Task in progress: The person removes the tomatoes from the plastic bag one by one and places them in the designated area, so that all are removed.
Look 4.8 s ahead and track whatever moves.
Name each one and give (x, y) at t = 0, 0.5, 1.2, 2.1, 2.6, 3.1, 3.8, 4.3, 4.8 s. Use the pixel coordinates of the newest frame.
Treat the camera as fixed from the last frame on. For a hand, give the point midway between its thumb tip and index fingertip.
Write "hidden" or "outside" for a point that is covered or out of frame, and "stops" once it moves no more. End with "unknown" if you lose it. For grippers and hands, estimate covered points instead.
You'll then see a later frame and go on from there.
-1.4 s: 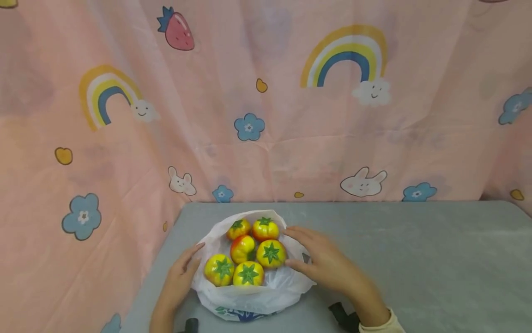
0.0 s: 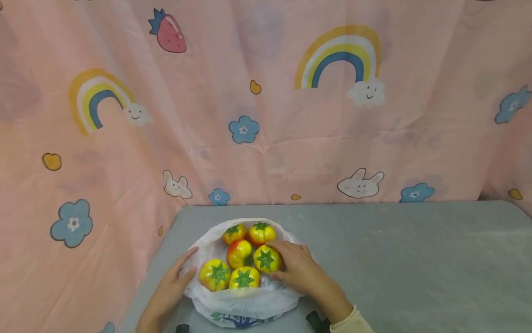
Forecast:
yellow-red tomato: (267, 259) (272, 259) (288, 247) (325, 233) (338, 234) (339, 237) stops
right hand: (275, 258) (279, 259) (295, 246) (332, 231) (345, 233) (347, 235) (347, 232) (297, 241) (257, 269)

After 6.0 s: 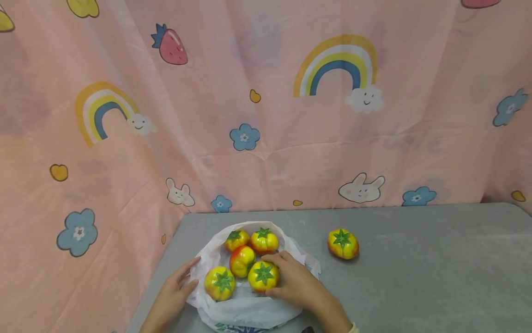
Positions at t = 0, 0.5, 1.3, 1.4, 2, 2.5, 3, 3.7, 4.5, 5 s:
yellow-red tomato: (263, 276) (263, 275) (295, 270) (296, 267) (318, 252) (349, 237) (377, 233) (376, 242) stops
right hand: (270, 276) (273, 277) (303, 269) (305, 266) (327, 253) (358, 236) (386, 231) (386, 240) stops

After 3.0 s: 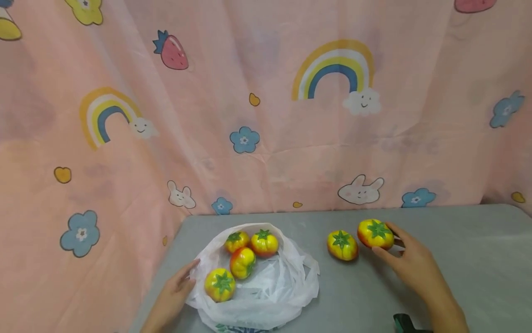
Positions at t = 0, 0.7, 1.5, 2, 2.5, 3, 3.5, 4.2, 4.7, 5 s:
yellow-red tomato: (376, 234) (375, 243) stops
yellow-red tomato: (264, 243) (264, 243) (264, 243) (264, 243) (264, 243) (264, 243) (264, 244) (264, 248) (264, 255) (265, 262)
right hand: (385, 232) (385, 241) (383, 242) (383, 242) (355, 238) (278, 238) (270, 242) (270, 247) (272, 256) (275, 261)

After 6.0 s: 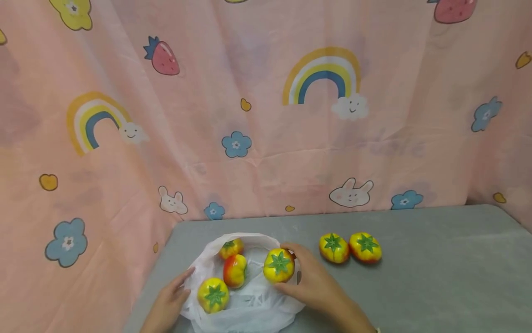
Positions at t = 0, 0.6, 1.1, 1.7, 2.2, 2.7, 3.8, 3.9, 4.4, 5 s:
yellow-red tomato: (279, 265) (307, 272) (336, 272) (364, 264) (367, 244) (383, 237) (396, 245) stops
right hand: (285, 264) (310, 270) (339, 270) (368, 261) (371, 241) (389, 231) (402, 240) stops

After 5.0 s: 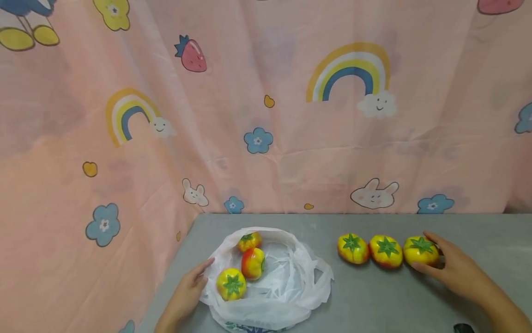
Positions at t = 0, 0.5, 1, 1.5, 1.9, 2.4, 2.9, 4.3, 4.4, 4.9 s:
yellow-red tomato: (254, 264) (254, 264) (254, 264) (254, 264) (252, 264) (258, 273) (258, 274) (312, 274) (320, 275) (340, 277)
left hand: (219, 266) (220, 265) (223, 266) (227, 273) stops
right hand: (424, 244) (412, 233) (321, 240) (270, 248) (256, 259) (263, 272) (268, 275) (319, 276) (325, 277) (345, 279)

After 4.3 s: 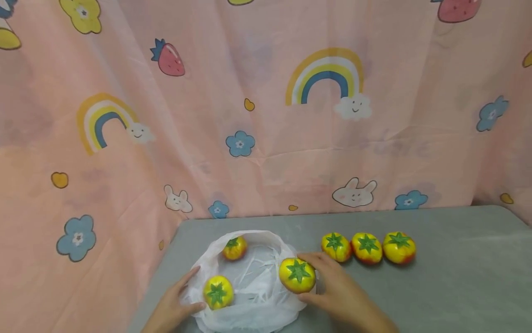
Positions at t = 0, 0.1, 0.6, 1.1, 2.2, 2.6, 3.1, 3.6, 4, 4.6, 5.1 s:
yellow-red tomato: (297, 275) (305, 275) (324, 276) (335, 276) (344, 275) stops
right hand: (303, 276) (310, 276) (329, 277) (343, 277) (352, 274) (352, 272) (342, 256) (263, 257) (241, 272) (223, 291) (227, 290)

